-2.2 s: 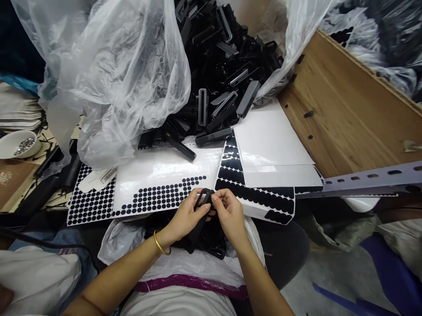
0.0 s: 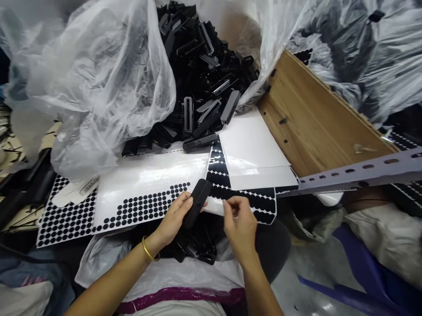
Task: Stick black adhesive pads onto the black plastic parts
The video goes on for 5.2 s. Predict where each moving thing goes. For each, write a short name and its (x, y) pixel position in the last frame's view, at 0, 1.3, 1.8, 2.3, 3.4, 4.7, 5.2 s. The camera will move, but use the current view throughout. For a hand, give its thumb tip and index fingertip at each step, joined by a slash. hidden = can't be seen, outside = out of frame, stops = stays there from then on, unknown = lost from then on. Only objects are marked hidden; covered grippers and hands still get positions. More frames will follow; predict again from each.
black plastic part: (197, 203) (192, 198) (192, 197) (190, 210) hidden hidden hidden
black plastic part: (200, 142) (200, 142) (200, 142) (200, 142) (182, 183) (202, 198) (199, 198)
left hand: (194, 197)/(198, 201) (193, 201)/(197, 189) (197, 211)/(195, 187) (191, 227)/(198, 200) (182, 183)/(183, 187) (201, 199)/(206, 197) (198, 201)/(203, 197)
right hand: (226, 203)/(226, 205) (196, 202)/(199, 209) (195, 202)/(197, 208) (212, 202)/(216, 197) (192, 192)/(194, 197) (264, 213)/(264, 213) (209, 207)/(212, 214)

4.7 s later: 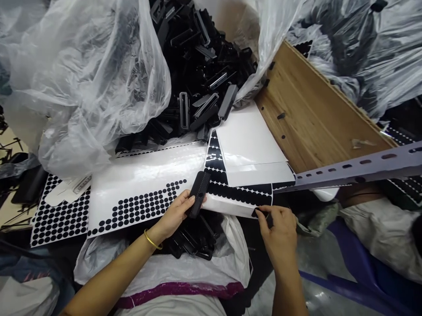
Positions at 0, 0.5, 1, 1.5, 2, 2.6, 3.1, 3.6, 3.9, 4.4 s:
black plastic part: (197, 194) (194, 195) (190, 198) (189, 196) (187, 194) hidden hidden hidden hidden hidden
black plastic part: hidden hidden hidden hidden hidden hidden (159, 181) (174, 205) (174, 206) (181, 208)
left hand: (197, 195)/(202, 194) (193, 198)/(198, 194) (190, 200)/(196, 194) (191, 201)/(197, 193) (192, 206)/(195, 192) (153, 139)/(165, 132) (164, 168)/(164, 170) (176, 184)/(181, 182) (178, 185)/(181, 184) (186, 186)/(189, 187)
right hand: (260, 208)/(260, 208) (205, 204)/(207, 211) (194, 202)/(198, 209) (193, 201)/(196, 206) (191, 201)/(194, 204) (193, 195)/(192, 199) (184, 182)/(185, 185) (181, 200)/(182, 205) (181, 201)/(181, 207) (213, 203)/(213, 201)

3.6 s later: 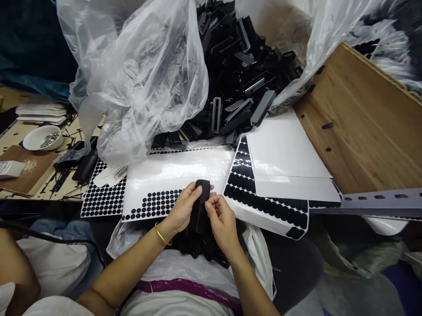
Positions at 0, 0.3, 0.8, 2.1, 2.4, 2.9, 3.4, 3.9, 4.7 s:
black plastic part: (200, 205) (200, 206) (206, 210) (212, 207) (211, 206) (210, 206) (209, 204) (210, 203) hidden
left hand: (204, 186)/(208, 185) (206, 186)/(208, 186) (213, 189)/(215, 190) (215, 201)/(221, 190) (215, 201)/(220, 191) (214, 201)/(219, 190) (212, 203)/(217, 187) (205, 219)/(215, 185) (195, 171)/(197, 156)
right hand: (207, 201)/(207, 208) (206, 203)/(206, 209) (239, 211)/(239, 209) (214, 211)/(216, 217) (213, 211)/(215, 217) (212, 210)/(215, 215) (212, 209)/(213, 214) (212, 208)/(212, 214) (233, 199)/(235, 198)

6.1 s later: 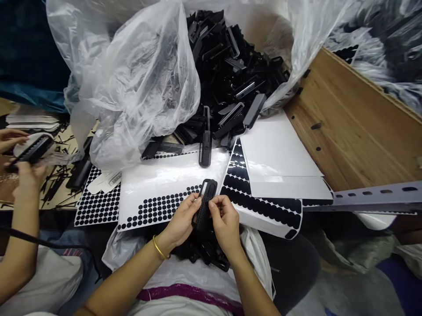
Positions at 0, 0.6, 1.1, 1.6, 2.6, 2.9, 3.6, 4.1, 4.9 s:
black plastic part: (204, 204) (212, 210) (212, 210) (214, 223) (205, 225) (202, 226) (194, 236) stops
black plastic part: (205, 147) (205, 147) (205, 147) (205, 147) (205, 147) (205, 147) (205, 147) (202, 147) (187, 192)
left hand: (204, 197)/(206, 199) (215, 199)/(219, 204) (215, 199)/(221, 203) (218, 207)/(220, 207) (215, 211)/(216, 203) (215, 214)/(215, 203) (207, 194)/(208, 186) (207, 155)/(203, 148) (188, 182)/(190, 187)
right hand: (211, 201)/(210, 205) (295, 227)/(300, 227) (291, 238)/(294, 235) (241, 221)/(240, 228) (221, 205)/(221, 211) (217, 205)/(217, 211) (231, 203)/(232, 197) (221, 199)/(217, 199) (198, 191)/(199, 196)

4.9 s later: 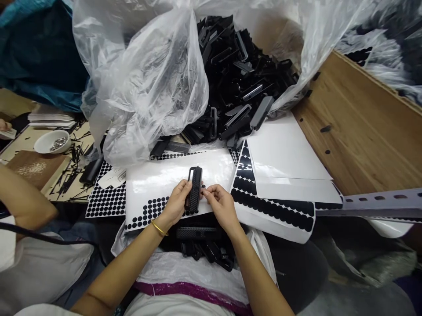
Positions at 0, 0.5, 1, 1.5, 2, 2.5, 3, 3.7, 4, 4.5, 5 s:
black plastic part: (193, 190) (203, 200) (198, 192) (211, 189) (246, 198) (245, 196) stops
sheet of black adhesive pads: (269, 205) (269, 205) (269, 205) (274, 206) (284, 205) (285, 206) (285, 207) (278, 206) stops
left hand: (194, 180)/(196, 185) (206, 189)/(205, 193) (200, 181)/(200, 188) (216, 178)/(215, 185) (258, 184)/(250, 192) (256, 182)/(245, 191) (255, 182)/(243, 191) (253, 182)/(242, 191) stops
right hand: (203, 190)/(204, 195) (210, 195)/(209, 200) (223, 200)/(223, 201) (241, 219)/(237, 221) (251, 208)/(252, 200) (260, 207)/(253, 205) (274, 211)/(268, 211) (316, 222)/(304, 223) (318, 221)/(312, 226) (325, 222)/(321, 230) (329, 231)/(333, 224)

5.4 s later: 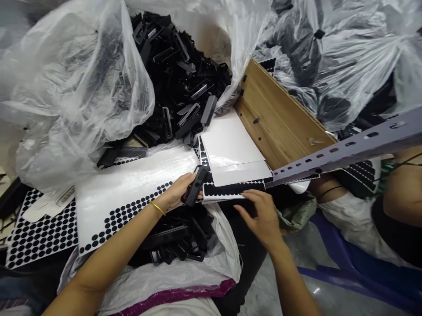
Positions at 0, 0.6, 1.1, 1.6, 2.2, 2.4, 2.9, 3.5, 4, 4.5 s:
black plastic part: (194, 186) (187, 196) (192, 199) (190, 198) (189, 198) (182, 208) (171, 219) (171, 217) stops
left hand: (198, 172)/(197, 180) (189, 181)/(194, 188) (197, 186)/(200, 193) (194, 184)/(198, 192) (193, 184)/(193, 190) (186, 192)/(189, 187) (176, 202)/(181, 192) (176, 200)/(180, 190) (177, 201)/(178, 190) (179, 207)/(178, 194)
right hand: (236, 202)/(238, 193) (212, 202)/(201, 195) (211, 203)/(203, 199) (209, 201)/(205, 193) (206, 202)/(206, 206) (203, 197)/(205, 194) (187, 198)/(192, 193) (186, 196)/(194, 194) (185, 197)/(190, 196) (183, 200)/(185, 201)

